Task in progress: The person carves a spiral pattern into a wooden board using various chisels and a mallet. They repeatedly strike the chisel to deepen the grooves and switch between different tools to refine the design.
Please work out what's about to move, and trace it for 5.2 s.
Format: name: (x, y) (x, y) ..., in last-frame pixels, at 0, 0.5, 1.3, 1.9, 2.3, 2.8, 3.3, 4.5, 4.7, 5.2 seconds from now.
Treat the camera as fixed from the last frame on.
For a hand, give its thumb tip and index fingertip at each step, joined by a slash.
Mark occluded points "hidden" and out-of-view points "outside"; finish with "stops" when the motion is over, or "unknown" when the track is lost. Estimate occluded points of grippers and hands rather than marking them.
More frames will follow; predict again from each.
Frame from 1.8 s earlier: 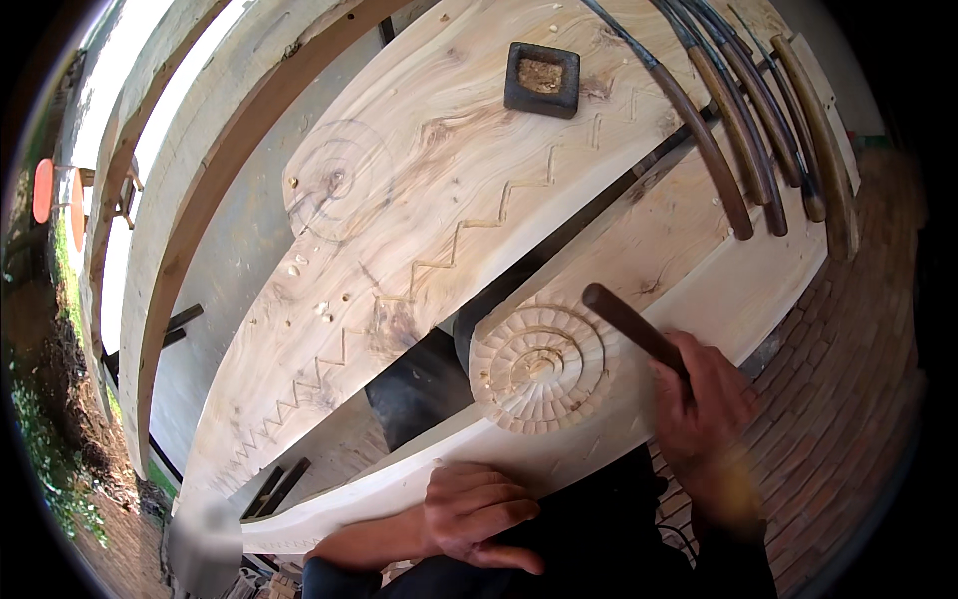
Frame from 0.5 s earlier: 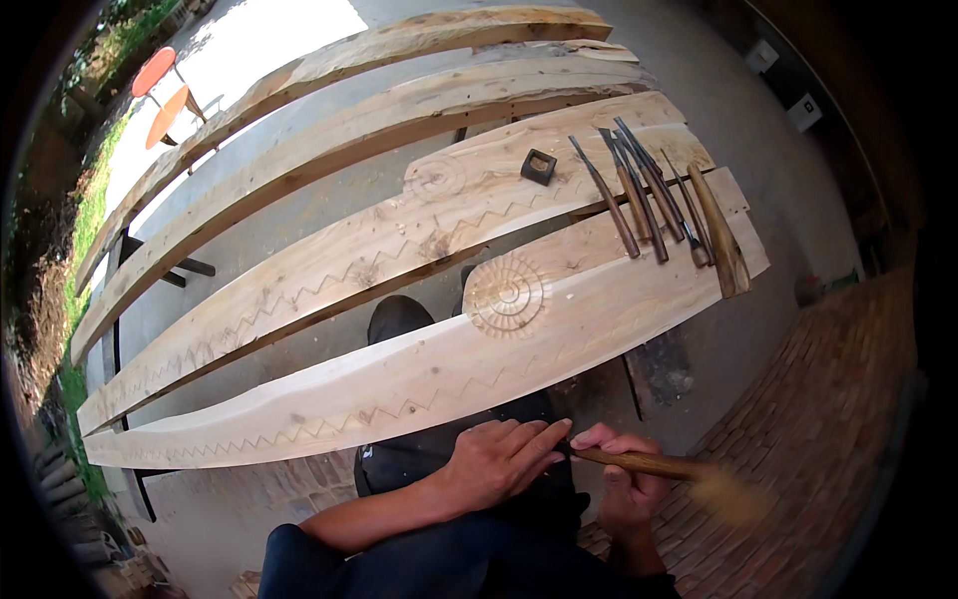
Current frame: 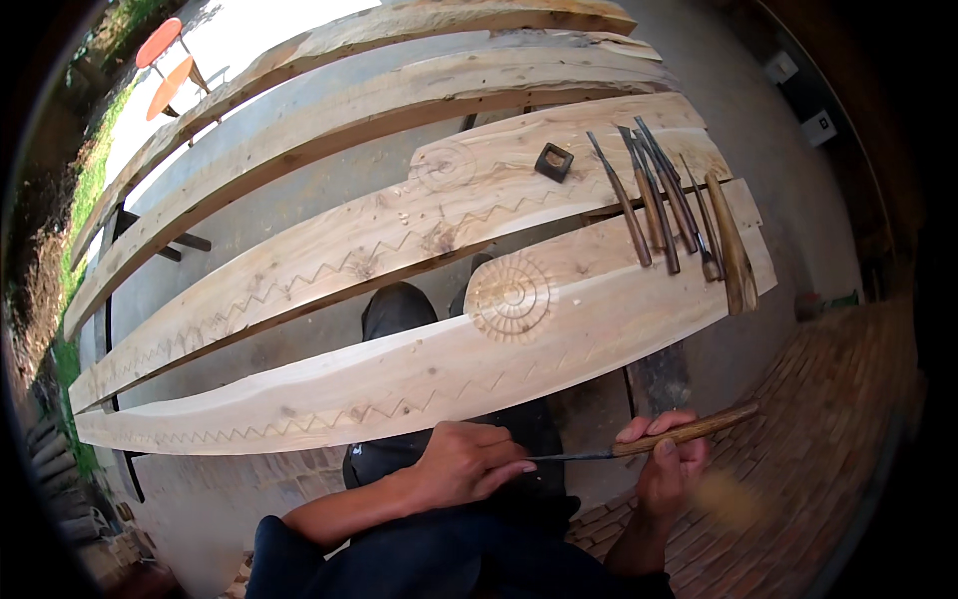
flat chisel with dark wooden handle: (636, 446) (675, 252) (654, 183) (551, 196) (538, 203) (532, 206) (523, 208) (527, 200) stops
left hand: (528, 469)/(520, 461) (511, 424)/(498, 417) (445, 250)/(449, 264) (517, 236)/(521, 230) (524, 244)/(525, 229) (521, 239)/(521, 227) stops
right hand: (669, 436)/(654, 423) (699, 264)/(696, 244) (697, 163)/(683, 140) (588, 135)/(559, 143) (570, 143)/(546, 154) (560, 141)/(537, 153) (548, 138)/(526, 154) stops

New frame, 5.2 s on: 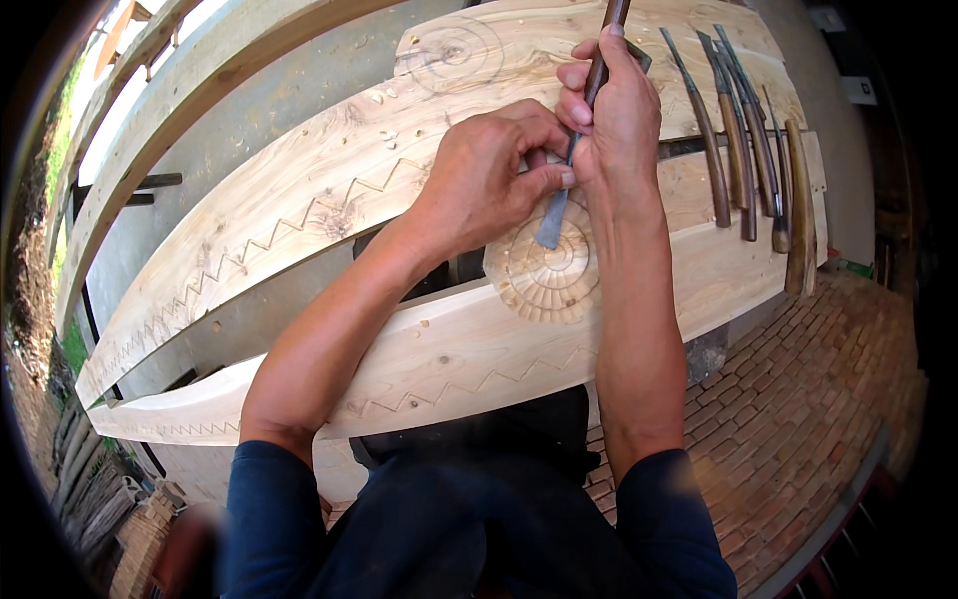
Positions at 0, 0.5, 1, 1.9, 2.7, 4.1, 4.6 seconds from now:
left hand: (562, 176)/(562, 155) (559, 182)/(558, 158) (560, 184)/(563, 157) (561, 184)/(556, 163) (557, 187)/(550, 167) (552, 194)/(549, 167) (547, 194)/(546, 171)
right hand: (612, 30)/(580, 50) (613, 33)/(578, 60) (619, 37)/(585, 62) (605, 27)/(569, 57) (599, 20)/(562, 51) (590, 22)/(555, 55) (597, 22)/(562, 55)

